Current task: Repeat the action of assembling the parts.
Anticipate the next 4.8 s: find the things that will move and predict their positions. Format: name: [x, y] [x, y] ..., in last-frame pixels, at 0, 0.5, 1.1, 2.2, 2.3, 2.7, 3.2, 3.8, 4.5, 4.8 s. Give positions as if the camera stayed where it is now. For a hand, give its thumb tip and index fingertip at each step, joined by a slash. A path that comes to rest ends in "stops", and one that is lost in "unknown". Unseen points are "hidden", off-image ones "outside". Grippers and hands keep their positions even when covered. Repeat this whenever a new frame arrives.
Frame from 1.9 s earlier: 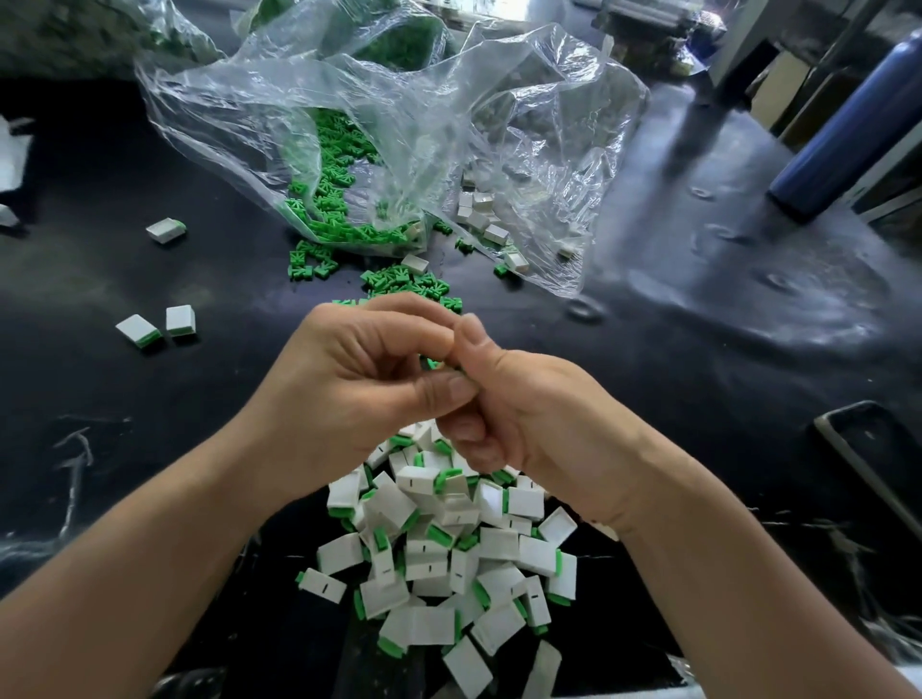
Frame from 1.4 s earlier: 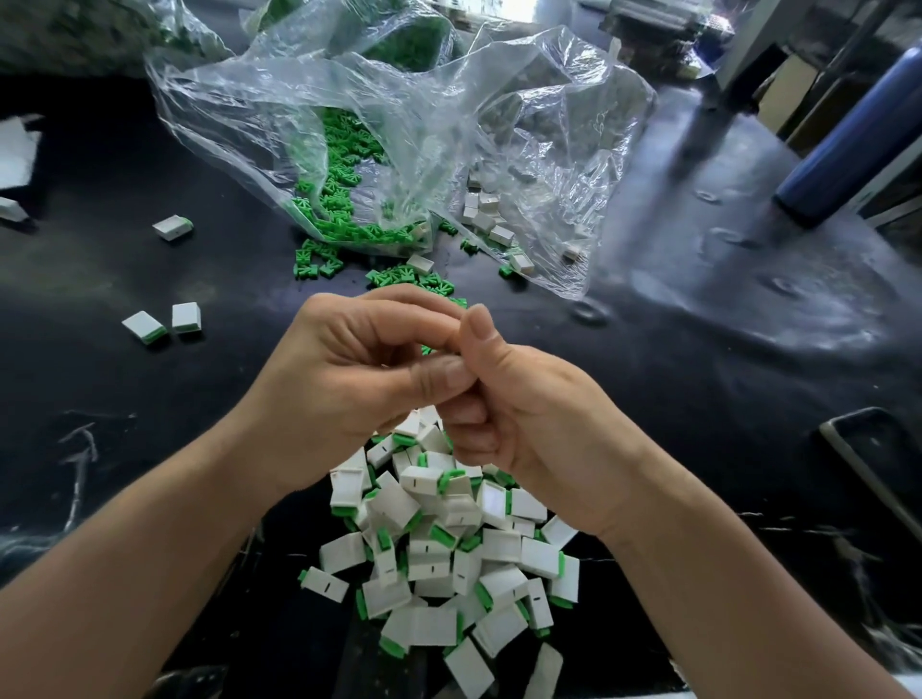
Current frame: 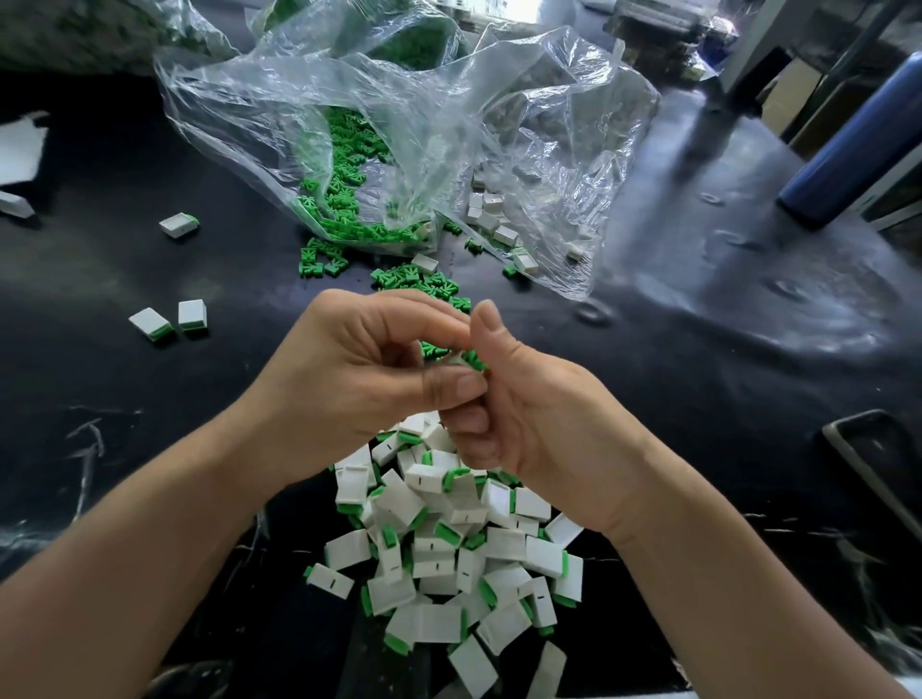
white housing with green insert: [470, 362] hidden hidden [487, 347] [482, 351] hidden hidden hidden [467, 380] hidden
left hand: [517, 410]/[514, 343] [544, 321]/[543, 325] [490, 348]/[520, 312] [498, 347]/[503, 341] [494, 352]/[506, 341] [478, 359]/[511, 344] [489, 376]/[500, 362] [468, 356]/[501, 358] [480, 348]/[468, 392] [511, 375]/[506, 401]
right hand: [465, 297]/[385, 356] [445, 329]/[418, 377] [449, 336]/[422, 380] [489, 299]/[437, 395] [485, 306]/[429, 398] [467, 317]/[390, 341] [466, 329]/[397, 364] [461, 328]/[398, 375] [522, 299]/[515, 336] [514, 317]/[515, 352]

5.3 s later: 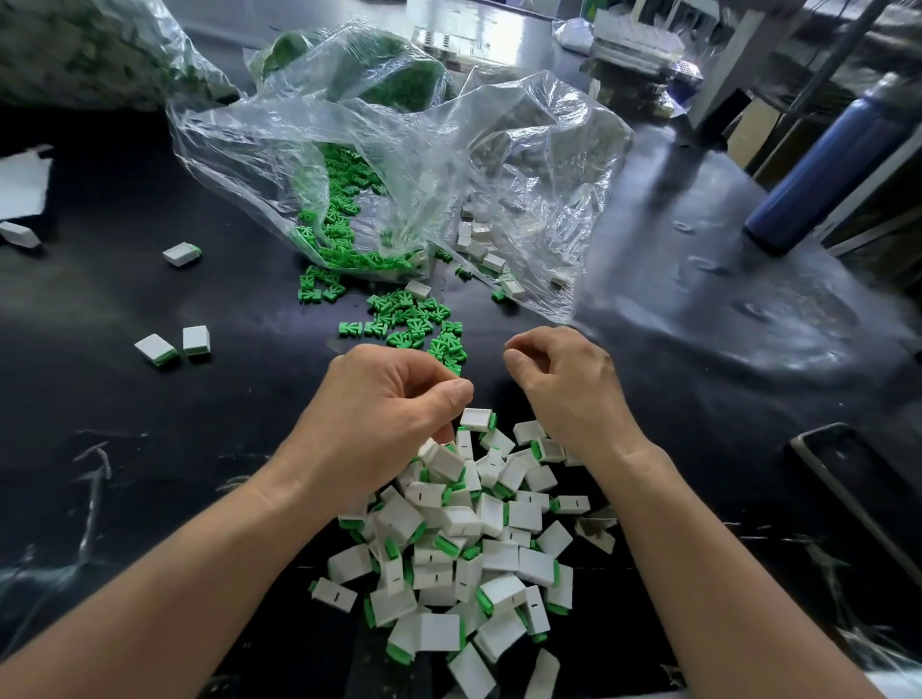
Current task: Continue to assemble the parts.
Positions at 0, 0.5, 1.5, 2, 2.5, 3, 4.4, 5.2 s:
handful of white plastic housings: [481, 246] [473, 240] [480, 313] [503, 362] stops
white plastic housing: hidden hidden hidden [475, 377] [481, 376] [470, 344] [422, 365] [428, 362]
left hand: [473, 379]/[472, 408] [471, 375]/[472, 408] [474, 376]/[475, 410] [453, 363]/[456, 395] [429, 355]/[440, 367] [444, 350]/[447, 329] [429, 354]/[439, 342] [441, 368]/[447, 343]
right hand: [505, 347]/[497, 345] [496, 239]/[483, 228] [455, 315]/[453, 301] [506, 326]/[492, 312] [471, 369]/[468, 340] [464, 342]/[463, 331] [457, 370]/[434, 349] [463, 374]/[458, 368]

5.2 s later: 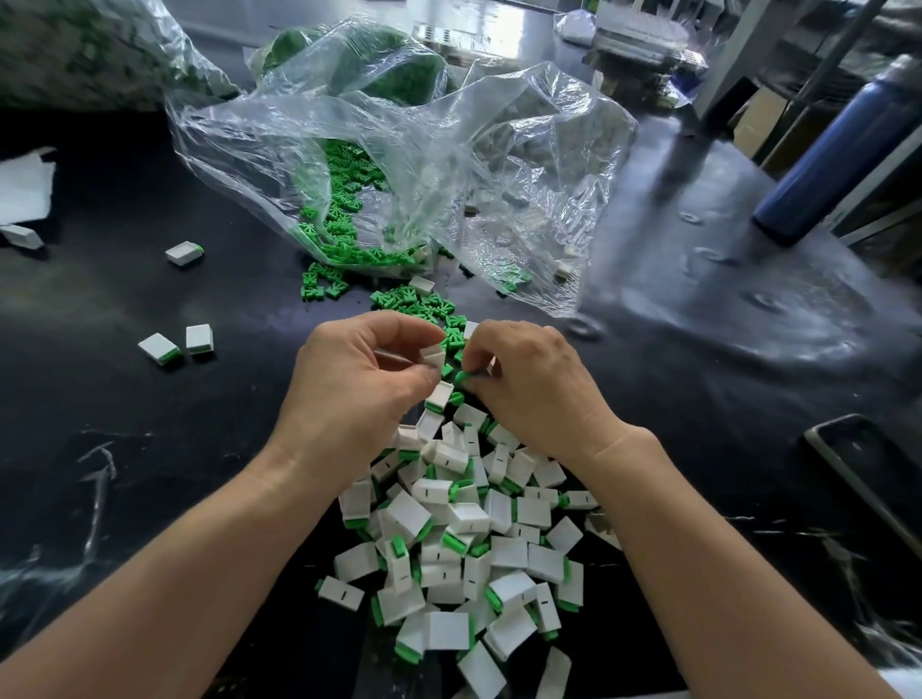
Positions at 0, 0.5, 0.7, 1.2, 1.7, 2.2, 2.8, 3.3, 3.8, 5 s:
white plastic housing: [432, 356] [447, 356] [439, 350] [445, 350] [452, 356] [453, 361] [456, 351] [452, 370] [463, 379] [469, 359]
green plastic insert: [462, 379] [470, 339] [463, 343] [468, 345] [468, 347] [473, 355] [464, 345] [463, 365] hidden [473, 349]
left hand: [446, 363]/[452, 337] [464, 368]/[470, 351] [467, 372]/[467, 337] [470, 364]/[472, 338] [472, 370]/[473, 349] [469, 366]/[482, 371] [469, 359]/[491, 355] [480, 373]/[484, 361] [497, 387]/[496, 363] [479, 376]/[499, 352]
right hand: [468, 369]/[463, 363] [466, 340]/[464, 325] [458, 341]/[459, 331] [457, 343]/[457, 336] [461, 349]/[469, 367] [476, 346]/[486, 378] [474, 333]/[474, 360] [462, 357]/[463, 381] [475, 388]/[481, 396] [468, 315]/[417, 403]

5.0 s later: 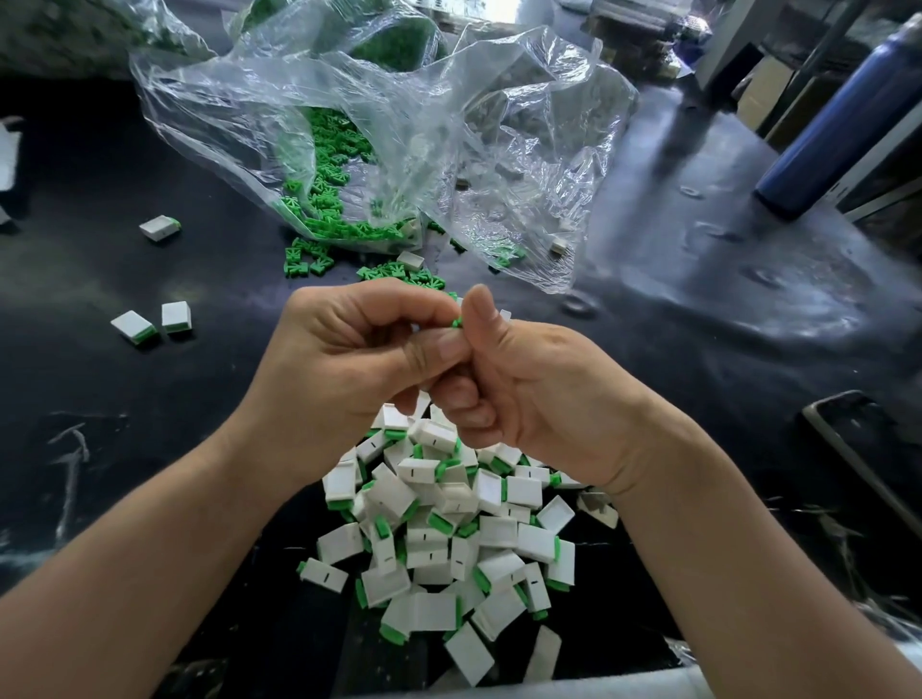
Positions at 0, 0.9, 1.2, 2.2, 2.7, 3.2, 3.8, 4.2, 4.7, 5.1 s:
white plastic housing: [448, 327] hidden hidden [464, 332] [471, 332] [477, 332] [464, 353] [452, 355] stops
green plastic insert: [458, 321] hidden hidden hidden hidden [487, 319] [467, 332] hidden hidden hidden
left hand: [465, 350]/[486, 325] [473, 373]/[487, 348] [463, 366]/[480, 343] [485, 337]/[497, 287] unknown
right hand: [453, 285]/[400, 380] [436, 314]/[404, 412] [435, 315]/[404, 408] [451, 284]/[436, 379] unknown

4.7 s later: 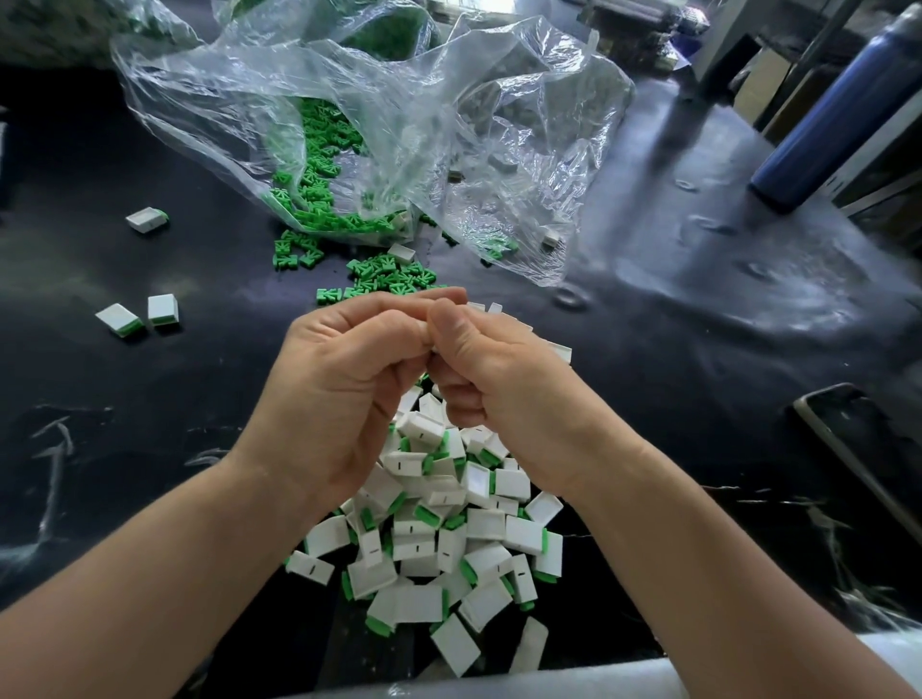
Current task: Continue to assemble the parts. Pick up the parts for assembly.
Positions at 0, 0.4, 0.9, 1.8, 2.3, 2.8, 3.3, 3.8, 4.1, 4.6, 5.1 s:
white plastic housing: [439, 347] [440, 348] [424, 316] hidden hidden hidden hidden hidden hidden hidden hidden
white plastic housing: hidden hidden [476, 343] [454, 326] [419, 333] [412, 330] [396, 326] [425, 330] [428, 327] [421, 325] [425, 331]
green plastic insert: hidden hidden [447, 331] [447, 331] [447, 331] [446, 341] [471, 328] [458, 305] [444, 310] [444, 316] [460, 315]
left hand: [432, 337]/[465, 326] [439, 336]/[476, 323] [423, 310]/[447, 299] [423, 310]/[429, 288] [420, 325]/[422, 314] [420, 347]/[432, 313] [430, 339]/[439, 308] [453, 345]/[453, 318] [450, 340]/[451, 321] [452, 337]/[452, 321] [446, 347]/[452, 329]
right hand: [417, 302]/[392, 351] [421, 299]/[413, 363] [528, 235]/[490, 303] [452, 325]/[454, 324] [462, 317]/[449, 313] [447, 337]/[445, 327] [465, 326]/[448, 312] [456, 306]/[444, 285] [444, 311]/[438, 302] [440, 318]/[423, 291] [456, 306]/[458, 299]

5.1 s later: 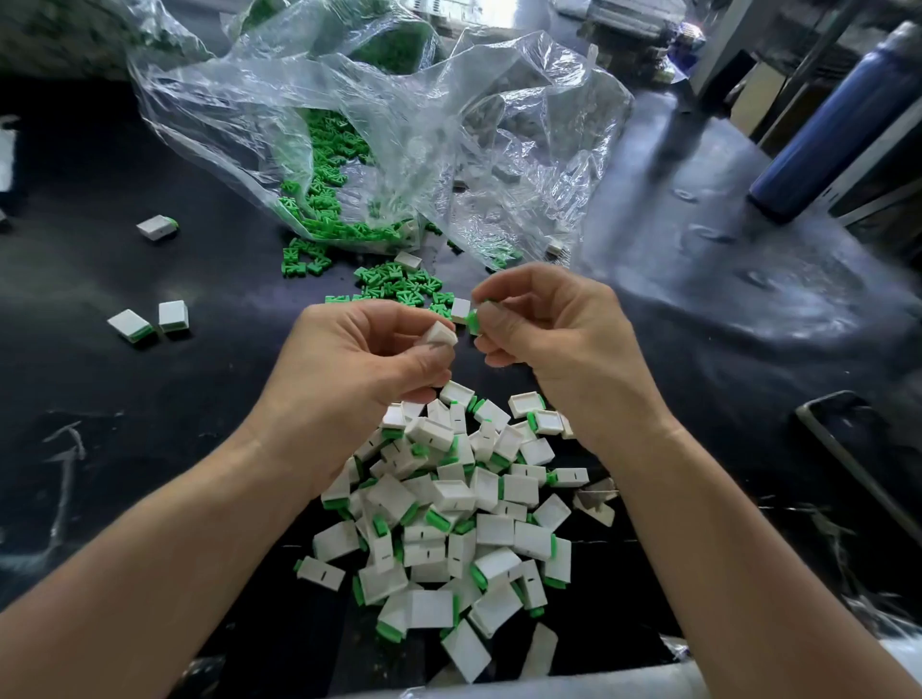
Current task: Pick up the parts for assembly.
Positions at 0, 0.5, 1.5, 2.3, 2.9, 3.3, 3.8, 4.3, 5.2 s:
white plastic housing: [438, 337] [439, 333] [440, 358] [448, 327] [451, 328] [453, 340] [455, 355] [443, 359] hidden
green plastic insert: [473, 321] [454, 328] hidden [468, 327] [469, 324] [458, 327] [459, 341] hidden hidden
left hand: [456, 353]/[462, 335] [461, 353]/[464, 336] [457, 366]/[462, 368] [480, 356]/[484, 318] [473, 346]/[493, 314] [475, 348]/[497, 345] [450, 345]/[495, 335] [443, 354]/[487, 349] [439, 351]/[478, 339]
right hand: [465, 313]/[468, 306] [450, 325]/[447, 319] [447, 355]/[454, 355] [470, 288]/[412, 369] [466, 278]/[396, 343] [454, 281]/[386, 355] [458, 306]/[406, 362] [427, 316]/[401, 377] [423, 316]/[388, 357]

